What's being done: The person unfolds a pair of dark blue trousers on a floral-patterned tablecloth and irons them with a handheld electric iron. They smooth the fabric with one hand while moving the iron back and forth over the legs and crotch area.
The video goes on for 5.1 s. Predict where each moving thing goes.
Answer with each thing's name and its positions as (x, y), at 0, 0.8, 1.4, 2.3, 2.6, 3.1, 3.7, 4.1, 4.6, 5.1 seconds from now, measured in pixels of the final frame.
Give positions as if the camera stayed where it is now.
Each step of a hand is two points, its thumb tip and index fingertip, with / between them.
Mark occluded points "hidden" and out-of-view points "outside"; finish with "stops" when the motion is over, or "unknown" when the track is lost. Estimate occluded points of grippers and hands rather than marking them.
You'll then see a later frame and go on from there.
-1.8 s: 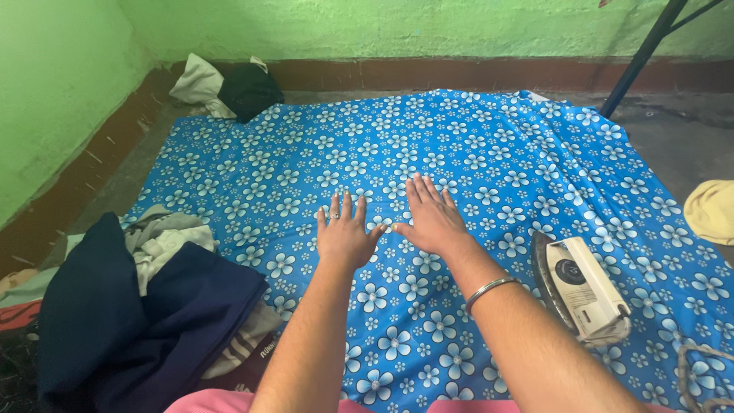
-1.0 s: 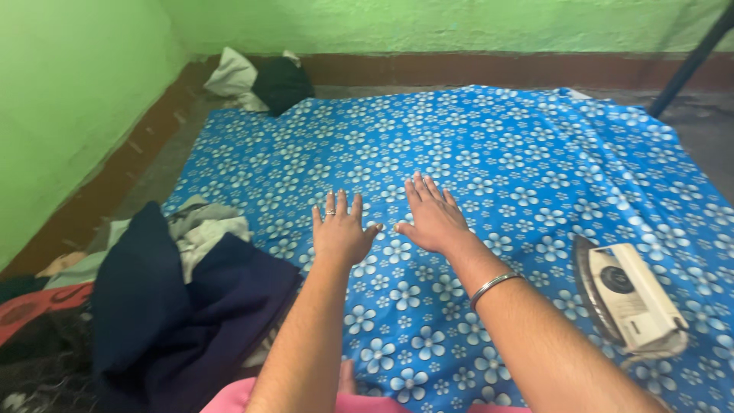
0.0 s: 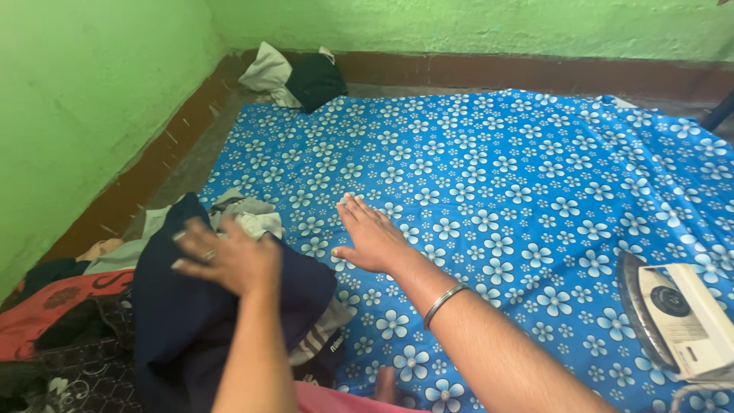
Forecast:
dark blue trousers: (212, 315) (246, 266) (381, 156) (430, 182) (407, 224) (439, 238) (539, 239) (724, 196) outside (497, 249)
left hand: (262, 243)/(228, 224) (351, 218)/(343, 205) (306, 258)/(303, 233) (401, 202)/(385, 173) (335, 180)/(363, 164) (388, 172)/(392, 162) (402, 222)/(355, 146) (313, 193)/(344, 171) unknown
right hand: (335, 252)/(341, 202) (335, 179)/(320, 204) (451, 50)/(414, 55) (499, 79)/(449, 95) (416, 166)/(421, 146) (450, 174)/(438, 175) (530, 152)/(540, 125) (729, 108)/(677, 87) outside (612, 217)/(596, 216)

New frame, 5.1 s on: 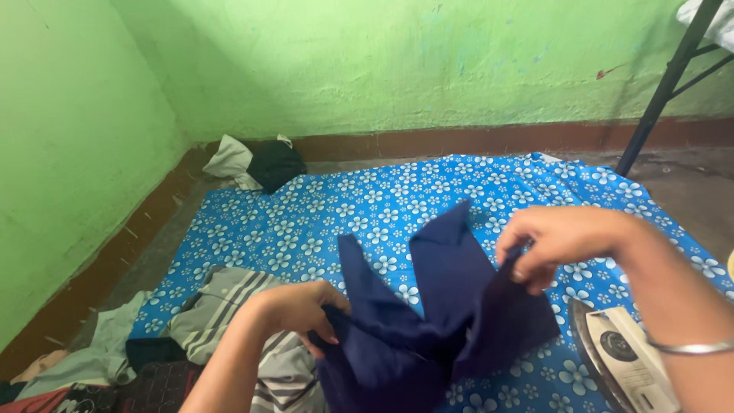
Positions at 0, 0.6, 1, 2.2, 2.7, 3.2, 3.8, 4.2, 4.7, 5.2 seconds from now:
dark blue trousers: (424, 321) (402, 104) (400, 271) (391, 122) (343, 43) (373, 162) (372, 130) (400, 133) (413, 284) (423, 295)
left hand: (332, 340)/(348, 324) (275, 155)/(284, 128) (373, 352)/(373, 337) (85, 74)/(42, 25) outside (267, 126)/(253, 102) (213, 57)/(205, 43) (336, 213)/(311, 189) (395, 394)/(396, 373) (409, 404)/(413, 397)
right hand: (518, 277)/(508, 277) (563, 97)/(557, 83) (505, 274)/(497, 269) (612, 79)/(642, 23) outside (524, 33)/(525, 21) (495, 15)/(503, 11) (539, 151)/(528, 140) (521, 380)/(505, 353) (515, 366)/(509, 352)

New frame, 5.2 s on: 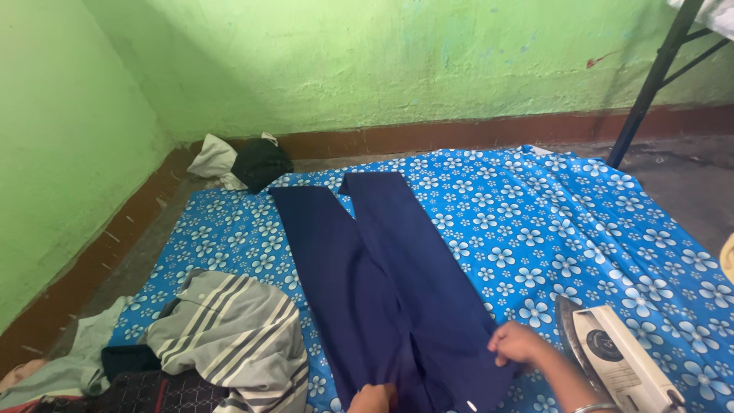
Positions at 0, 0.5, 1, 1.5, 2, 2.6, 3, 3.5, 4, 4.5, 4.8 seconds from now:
dark blue trousers: (388, 298) (372, 293) (368, 282) (370, 284) (370, 284) (370, 284) (370, 284) (370, 284) (370, 284) (368, 282) (366, 299)
white electric iron: (614, 356) (614, 356) (614, 356) (614, 356) (583, 347) (443, 335) (442, 330) (441, 322) (439, 309) (430, 292) (430, 292)
left hand: (388, 405)/(392, 397) (356, 355)/(337, 346) (338, 356)/(306, 338) (415, 389)/(382, 343) (436, 377)/(422, 344) (420, 385)/(398, 362) (411, 373)/(385, 345) (359, 330)/(336, 319) (363, 296)/(348, 279) (310, 286)/(287, 277) (276, 296)/(275, 292)
right hand: (494, 362)/(489, 347) (415, 337)/(422, 327) (396, 319)/(403, 287) (472, 340)/(473, 306) (565, 319)/(583, 303) (435, 319)/(447, 303) (437, 314)/(448, 298) (435, 310)/(447, 293) (437, 308)/(449, 291) (432, 296)/(444, 282) (427, 296)/(438, 281)

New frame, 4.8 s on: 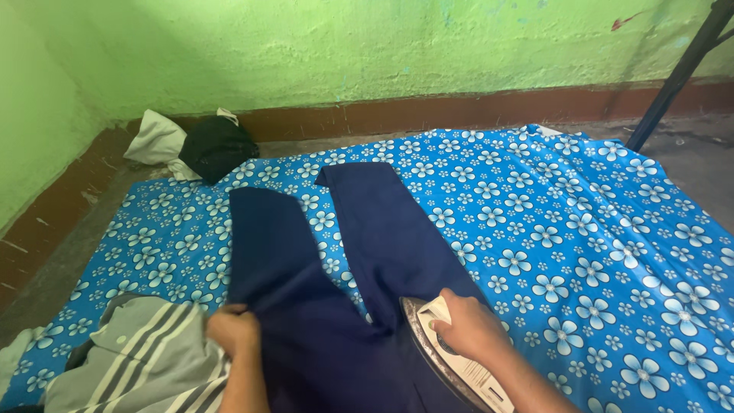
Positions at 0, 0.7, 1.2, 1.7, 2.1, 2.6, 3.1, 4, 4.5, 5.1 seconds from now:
dark blue trousers: (356, 321) (365, 309) (349, 319) stops
white electric iron: (455, 353) (439, 339) (440, 341) (435, 343) (435, 358) (483, 374) (467, 357) (490, 355) (471, 360) (490, 353)
left hand: (247, 315)/(246, 309) (362, 270)/(359, 248) (398, 307)/(389, 286) (393, 339)/(380, 303) (403, 373)/(378, 330) (406, 384)/(381, 346) (407, 388)/(381, 347) stops
right hand: (434, 325)/(445, 304) (434, 325)/(443, 304) (421, 303)/(434, 289) (417, 312)/(430, 286) (417, 332)/(427, 302) (481, 342)/(482, 316) (453, 327)/(461, 301) (411, 337)/(410, 329) (433, 288)/(424, 284) (408, 335)/(413, 332)

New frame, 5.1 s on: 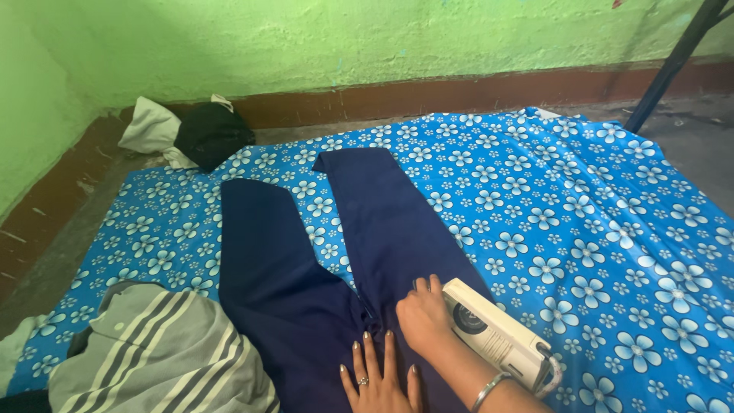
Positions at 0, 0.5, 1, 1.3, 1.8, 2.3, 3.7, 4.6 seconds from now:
white electric iron: (491, 333) (472, 334) (459, 320) (438, 296) (432, 314) (433, 319) (424, 296) (445, 344)
left hand: (413, 370)/(385, 330) (412, 371)/(384, 332) (414, 369)/(386, 333) (409, 370)/(382, 332) (411, 369)/(384, 334) (405, 368)/(378, 334) (403, 369)/(377, 335) (391, 375)/(368, 337)
right hand: (410, 318)/(414, 314) (431, 235)/(456, 252) (447, 298)/(462, 283) (427, 279)/(439, 261) (428, 295)/(436, 279) (428, 304)/(427, 283) (431, 285)/(427, 268) (455, 337)/(444, 320)

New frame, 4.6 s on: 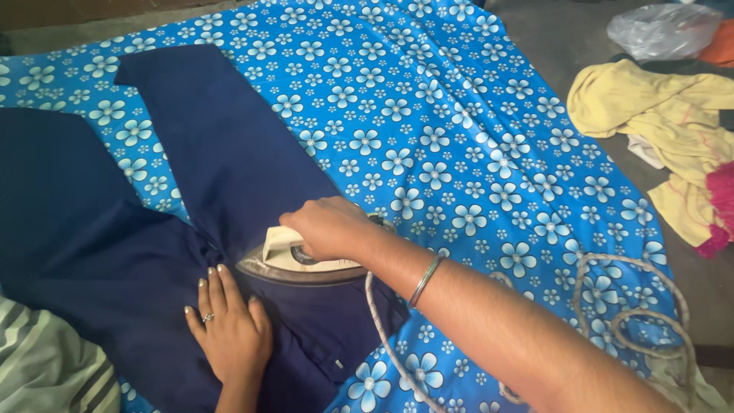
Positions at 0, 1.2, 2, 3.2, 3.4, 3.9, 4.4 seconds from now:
white electric iron: (304, 255) (300, 244) (298, 243) (290, 221) (289, 222) (285, 218) (285, 232)
left hand: (253, 299)/(219, 269) (265, 296)/(220, 271) stops
right hand: (308, 246)/(295, 233) (299, 235)/(290, 220) (296, 241)/(287, 223) (288, 208)/(286, 192) (283, 216)/(280, 198) (288, 206)/(284, 193) (284, 222)/(279, 206)

